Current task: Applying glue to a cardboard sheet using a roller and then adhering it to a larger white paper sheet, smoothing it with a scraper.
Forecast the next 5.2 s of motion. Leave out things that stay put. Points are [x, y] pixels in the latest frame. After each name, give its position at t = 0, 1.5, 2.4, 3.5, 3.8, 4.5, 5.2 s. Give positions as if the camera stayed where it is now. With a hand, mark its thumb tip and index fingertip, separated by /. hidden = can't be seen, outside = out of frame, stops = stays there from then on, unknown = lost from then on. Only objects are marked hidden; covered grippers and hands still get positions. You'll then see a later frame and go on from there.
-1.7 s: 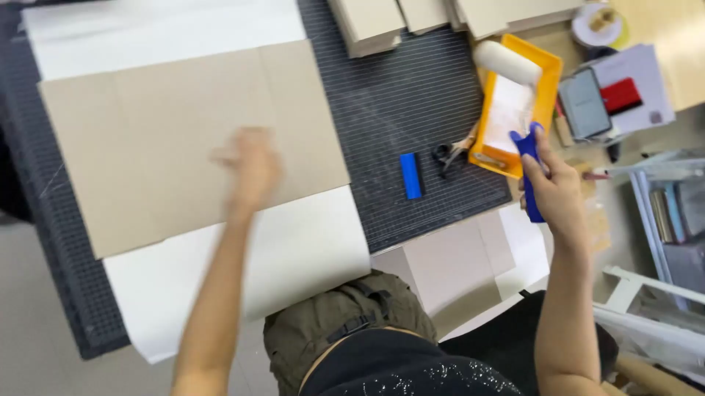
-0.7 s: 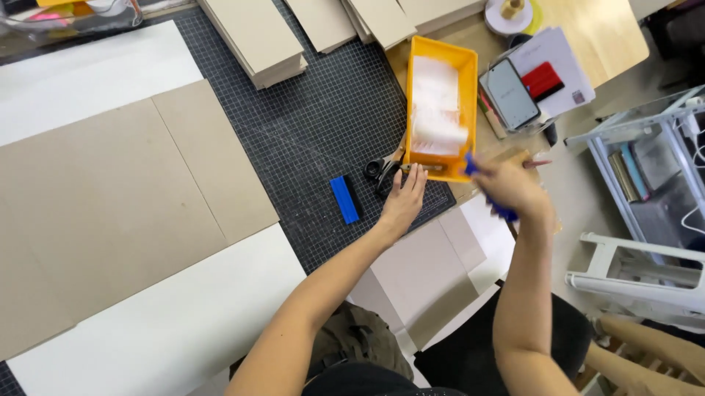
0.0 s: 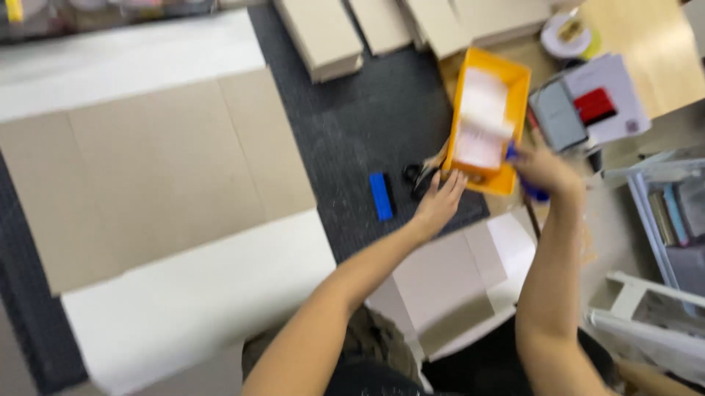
paint roller with blue handle: [511, 152] [65, 171] [14, 201] [31, 238] [66, 304] [75, 305] [62, 228]
left hand: [453, 196]/[465, 176] [151, 289]/[131, 259] [146, 294]/[124, 263] [80, 294]/[84, 285] [72, 188]/[95, 172] [100, 186]/[119, 175] outside
right hand: [514, 166]/[512, 165] [72, 205]/[71, 175] [18, 235]/[23, 203] [41, 277]/[30, 240] [69, 341]/[63, 301] [80, 350]/[71, 314] [65, 260]/[57, 227]

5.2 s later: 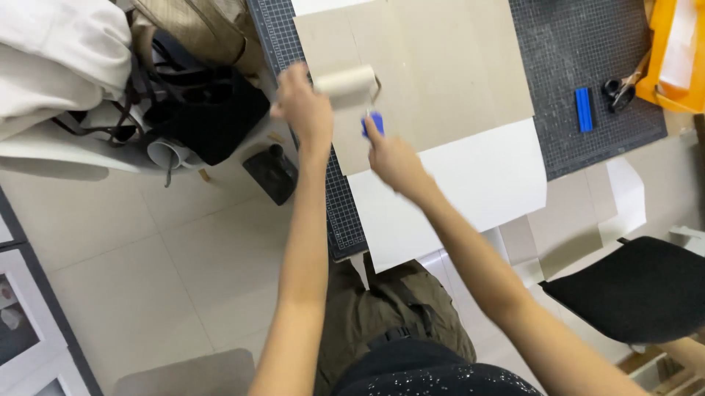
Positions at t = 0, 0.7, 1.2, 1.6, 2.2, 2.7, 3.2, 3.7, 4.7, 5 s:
paint roller with blue handle: [372, 120] [411, 2] outside outside [480, 4] [470, 163] [440, 126] [388, 62] [463, 119] [497, 110]
left hand: [308, 101]/[318, 74] [383, 146]/[383, 135] [385, 153]/[388, 134] [389, 155]/[389, 133] [381, 155]/[383, 139] [382, 148]/[381, 136] [382, 151]/[381, 137] [381, 149]/[381, 138] [368, 94]/[363, 83] [377, 86]/[388, 89]
right hand: [373, 149]/[364, 121] [435, 31]/outside outside outside [495, 17]/outside [467, 177]/[456, 155] [439, 135]/[430, 119] [393, 81]/[384, 59] [492, 123]/[465, 123] [520, 117]/[492, 116]

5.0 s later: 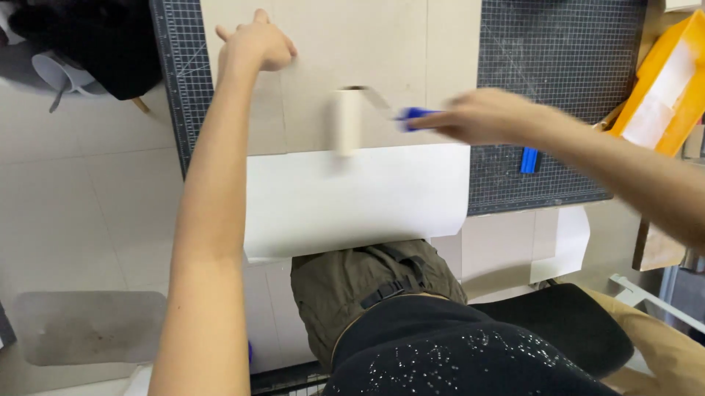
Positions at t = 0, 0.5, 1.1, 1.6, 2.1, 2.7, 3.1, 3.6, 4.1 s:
paint roller with blue handle: [409, 119] [495, 119] [640, 156] [639, 148] stops
narrow cardboard strip: [452, 57] [452, 57] [452, 57] [452, 57] [489, 42] [548, 100] [465, 159] [481, 41] [460, 43]
left hand: [276, 49]/[299, 58] [266, 47]/[296, 61] [286, 53]/[299, 36] [392, 107]/[407, 90] [413, 91]/[413, 76] [473, 195]/[472, 123] [380, 162]/[450, 105] [402, 61]/outside [406, 55]/outside
right hand: [431, 135]/[402, 124] [529, 134]/[499, 121] [640, 163]/[656, 153] [483, 43]/[479, 45] [512, 41]/[507, 40] [591, 119]/[588, 110] [493, 211]/[504, 156] [450, 119]/[491, 87] [431, 106]/[464, 81]

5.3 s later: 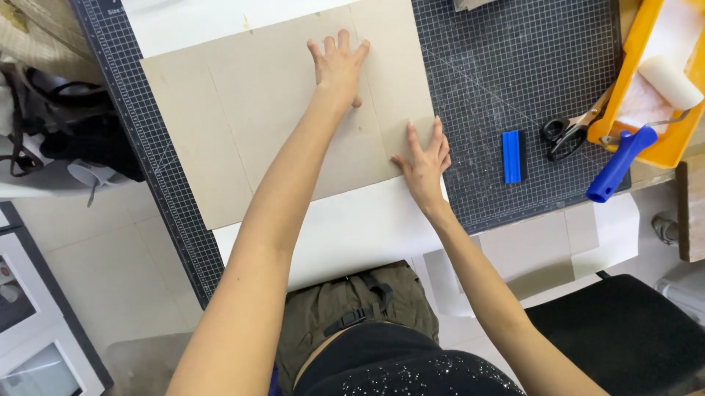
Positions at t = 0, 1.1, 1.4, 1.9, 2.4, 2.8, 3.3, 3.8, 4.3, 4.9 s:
large cardboard sheet: [297, 110] [297, 110] [297, 110] [297, 110] [297, 110] [297, 110] [297, 110] [297, 110] [297, 109] [283, 108]
left hand: [357, 105]/[364, 44] [358, 107]/[365, 42] [354, 106]/[363, 45] [345, 95]/[363, 45] [344, 107]/[360, 46] [345, 110]/[361, 47] [345, 107]/[361, 48] [347, 98]/[362, 49] [205, 51]/[224, 17] [226, 19]/[223, 18]
right hand: [395, 154]/[408, 125] [402, 163]/[406, 131] [401, 114]/[397, 89] outside outside outside [358, 0]/outside [364, 3]/[367, 1] [319, 214]/[328, 196] [299, 211]/[316, 200]

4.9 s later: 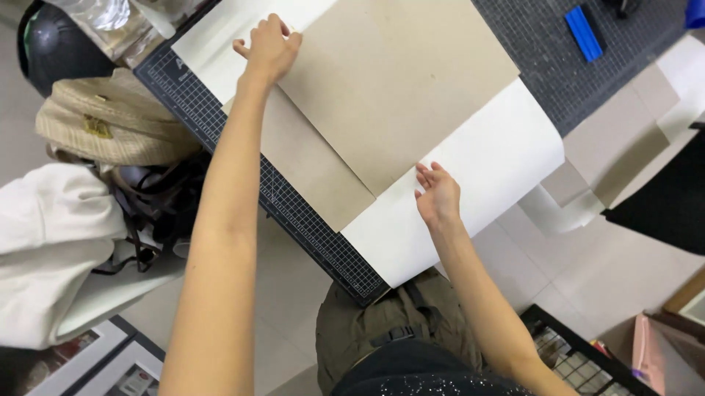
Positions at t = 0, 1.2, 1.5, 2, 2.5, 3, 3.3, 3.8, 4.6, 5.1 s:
large cardboard sheet: [369, 90] [388, 83] [392, 78] [390, 78] [391, 78] [389, 78] [386, 78] [384, 81] stops
left hand: [294, 33]/[288, 36] outside outside outside outside/[331, 15] outside outside outside [347, 1]/outside [358, 31]/outside
right hand: [428, 175]/[431, 162] [461, 135]/[450, 154] [462, 127]/[453, 152] [461, 128]/[448, 150] [461, 128]/[448, 147] [454, 135]/[441, 146] stops

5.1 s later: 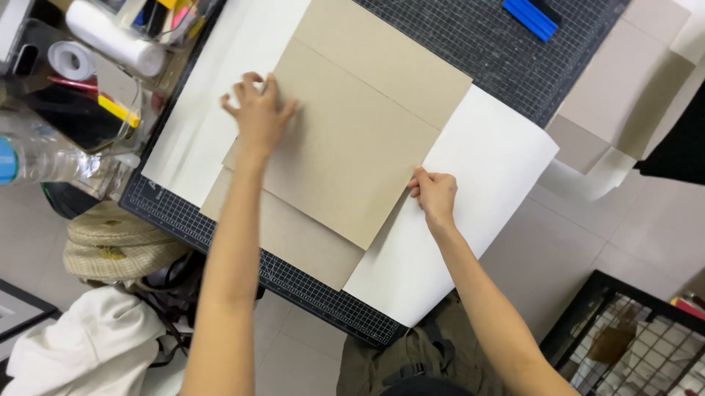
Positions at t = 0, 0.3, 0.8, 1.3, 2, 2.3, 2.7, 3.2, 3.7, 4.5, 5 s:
narrow cardboard strip: [283, 229] [283, 229] [283, 229] [283, 229] [283, 229] [282, 226] [235, 289] [321, 348] [276, 286] [274, 235] [278, 232]
left hand: [299, 102]/[274, 78] [319, 84]/[299, 60] [359, 53]/[341, 23] [313, 135]/[267, 156] [300, 258]/[286, 260] [291, 251]/[289, 251] [287, 310]/[286, 309] [307, 374]/[348, 316] [319, 300]/[290, 288] [323, 226]/[277, 252] [326, 222]/[280, 251]
right hand: [417, 169]/[408, 186] [393, 135]/[401, 126] [379, 94]/[374, 64] [395, 95]/[400, 62] [337, 177]/[323, 163] [326, 185]/[319, 168] [267, 332]/[257, 236] [324, 276]/[317, 347] [276, 210]/[240, 200] [252, 187]/[235, 181] [251, 184]/[235, 179]

